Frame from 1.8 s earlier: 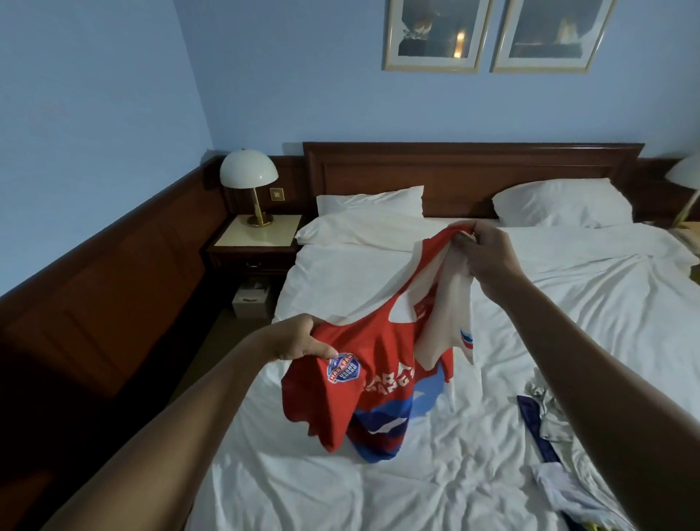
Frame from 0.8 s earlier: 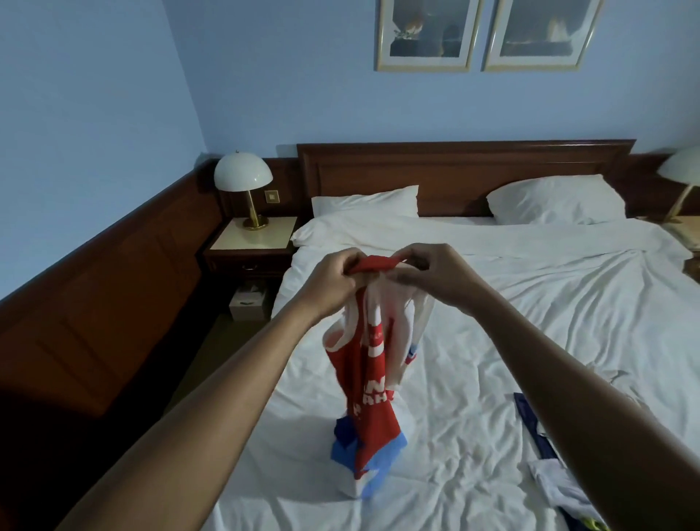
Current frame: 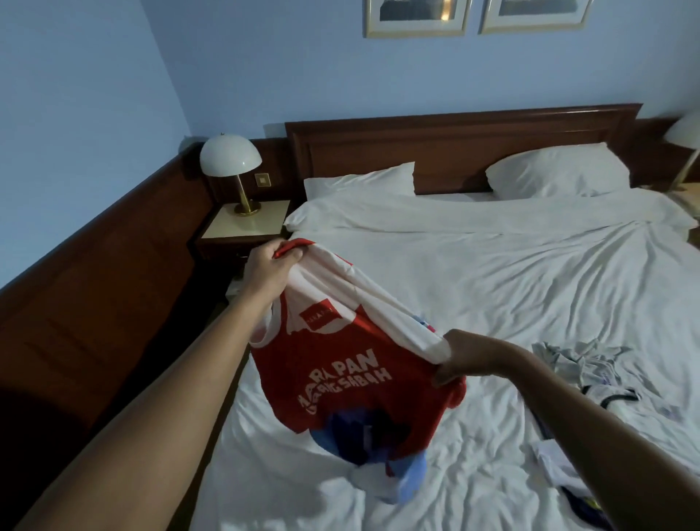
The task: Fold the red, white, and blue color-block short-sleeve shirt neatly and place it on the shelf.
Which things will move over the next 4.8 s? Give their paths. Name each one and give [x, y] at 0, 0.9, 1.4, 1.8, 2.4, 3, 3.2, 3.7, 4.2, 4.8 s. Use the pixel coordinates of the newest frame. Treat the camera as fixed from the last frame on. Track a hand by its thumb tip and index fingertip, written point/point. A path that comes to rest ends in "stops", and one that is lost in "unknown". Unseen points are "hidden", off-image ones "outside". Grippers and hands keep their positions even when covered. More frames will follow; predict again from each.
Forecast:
red, white and blue short-sleeve shirt: [355, 372] [386, 247] [375, 398] [379, 419] [384, 421] [382, 429] [382, 432] [391, 458] [396, 462] [401, 477]
left hand: [302, 247]/[302, 250] [303, 202]/[303, 195] [271, 458]/[280, 460] [327, 499]/[330, 494] [329, 454]/[330, 452] outside/[346, 518] outside/[336, 528] outside outside outside
right hand: [437, 386]/[446, 375] [481, 239]/[471, 233] [445, 476]/[429, 474] outside/[448, 520] outside/[460, 514] outside/[472, 518] outside/[495, 517] outside outside outside

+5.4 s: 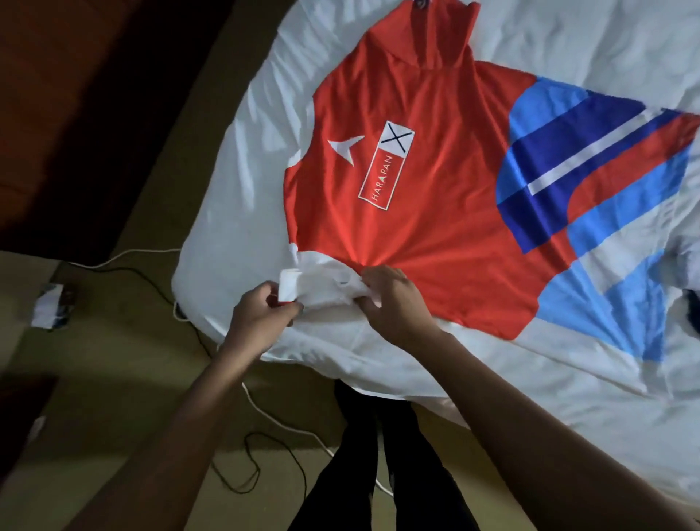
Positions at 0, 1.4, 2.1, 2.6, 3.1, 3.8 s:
red, white and blue short-sleeve shirt: [476, 203] [463, 188] [468, 183] [478, 172] [488, 162] [484, 157]
left hand: [301, 303]/[293, 305] [334, 230]/[311, 227] [362, 224]/[375, 200] [417, 233]/[416, 224] [465, 259]/[473, 233] [497, 203]/[483, 191]
right hand: [363, 299]/[368, 295] [405, 226]/[421, 232] [477, 299]/[471, 270] [623, 327]/[615, 319] [642, 287]/[648, 305] [665, 238]/[646, 265]

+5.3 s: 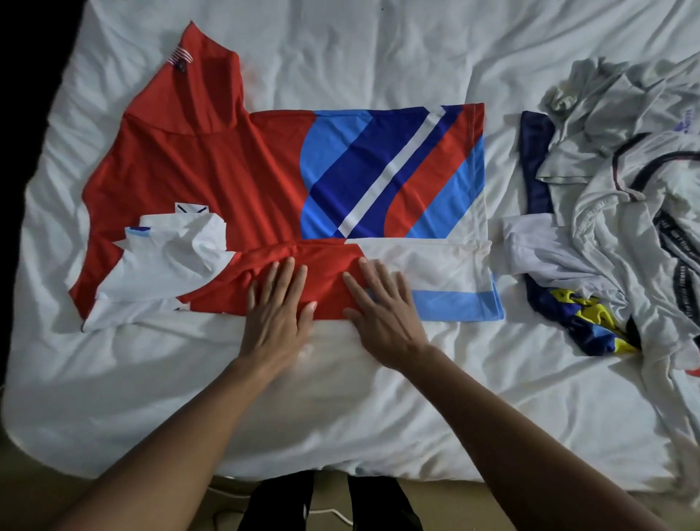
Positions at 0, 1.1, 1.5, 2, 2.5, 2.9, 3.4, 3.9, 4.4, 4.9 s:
red, white and blue short-sleeve shirt: [284, 214] [259, 210] [268, 203] [269, 208] [272, 210] [280, 213] [286, 211] [264, 210] [273, 214] [274, 217]
left hand: [309, 304]/[301, 270] [73, 275]/[73, 273] [105, 276]/[93, 284] [90, 299]/[86, 279] [112, 215]/[106, 204] [114, 192]/[115, 191] [144, 161]/[144, 157] [97, 263]/[109, 241] [144, 264]/[126, 260] [136, 254]/[123, 245]
right hand: [348, 309]/[349, 274] [205, 188]/[210, 195] [223, 232]/[246, 246] [246, 257]/[254, 244] [199, 196]/[223, 199] [212, 184]/[221, 185] [222, 199]/[230, 199] [247, 275]/[224, 255] [227, 253]/[239, 250] [241, 251]/[255, 241]

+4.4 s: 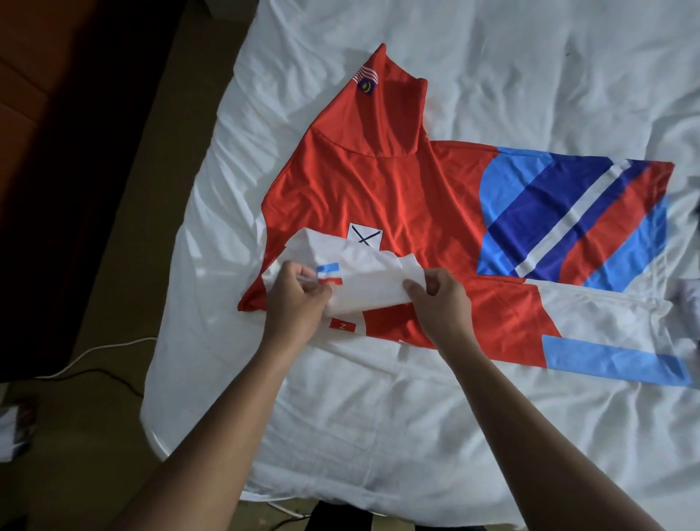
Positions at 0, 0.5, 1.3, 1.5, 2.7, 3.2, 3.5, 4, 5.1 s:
red, white and blue short-sleeve shirt: [454, 246] [448, 247] [452, 248] [449, 251] [454, 250] [454, 250] [463, 249] [455, 277] [472, 281]
left hand: [334, 283]/[316, 277] [320, 271]/[307, 260] [282, 283]/[264, 264] [263, 311]/[244, 304] [349, 286]/[350, 254] [439, 176]/[450, 147] [420, 153]/[416, 146] [377, 292]/[386, 251] [443, 286]/[459, 264]
right hand: [411, 281]/[418, 279] [424, 281]/[436, 271] [354, 306]/[362, 267] [361, 310]/[362, 278] [462, 282]/[467, 248] [588, 207]/[592, 177] [637, 185]/[632, 177] [652, 303]/[642, 290] [628, 323]/[601, 288]

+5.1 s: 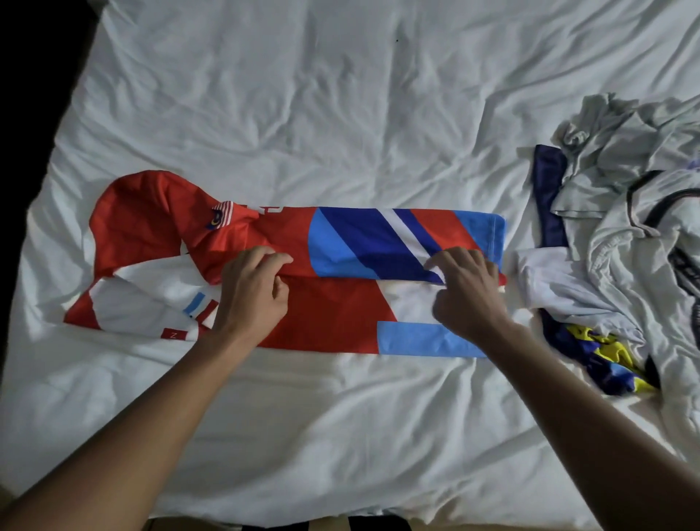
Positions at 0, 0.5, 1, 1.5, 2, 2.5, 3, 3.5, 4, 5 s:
red, white and blue short-sleeve shirt: [295, 276] [294, 283] [253, 277] [247, 280] [249, 279] [266, 279] [249, 275] [278, 276] [278, 276] [298, 279]
left hand: [270, 284]/[285, 260] [166, 214]/[160, 186] [104, 237]/[127, 221] [124, 274]/[140, 256] [112, 217]/[118, 222] [138, 249]/[140, 243] [107, 228]/[109, 216] [148, 258]/[152, 223] [273, 275]/[272, 238] [495, 352]/[498, 338]
right hand: [454, 300]/[431, 269] [228, 235]/[262, 218] [196, 256]/[213, 244] [184, 258]/[189, 257] [235, 224]/[243, 232] [228, 222]/[248, 240] [223, 230]/[236, 211] [262, 249]/[284, 218] [349, 255]/[362, 222] [484, 229]/[488, 231]

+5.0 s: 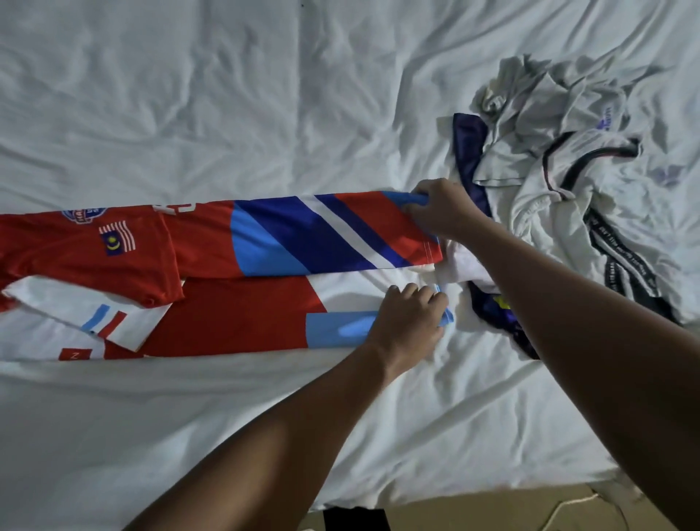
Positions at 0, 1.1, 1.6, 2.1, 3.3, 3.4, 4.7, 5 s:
red, white and blue short-sleeve shirt: [208, 279] [130, 290] [139, 280] [4, 294] [32, 300] [32, 300] [105, 329] [131, 322]
left hand: [426, 331]/[426, 317] [171, 352]/[149, 339] [307, 360]/[297, 346] [76, 357]/[67, 349] outside outside [61, 383]/[50, 393] [129, 387]/[124, 405]
right hand: [408, 206]/[414, 208] [218, 213]/[220, 193] [287, 205]/[291, 197] [116, 160]/[106, 153] outside outside/[7, 220] [195, 309]/[218, 294] [218, 279]/[227, 272]

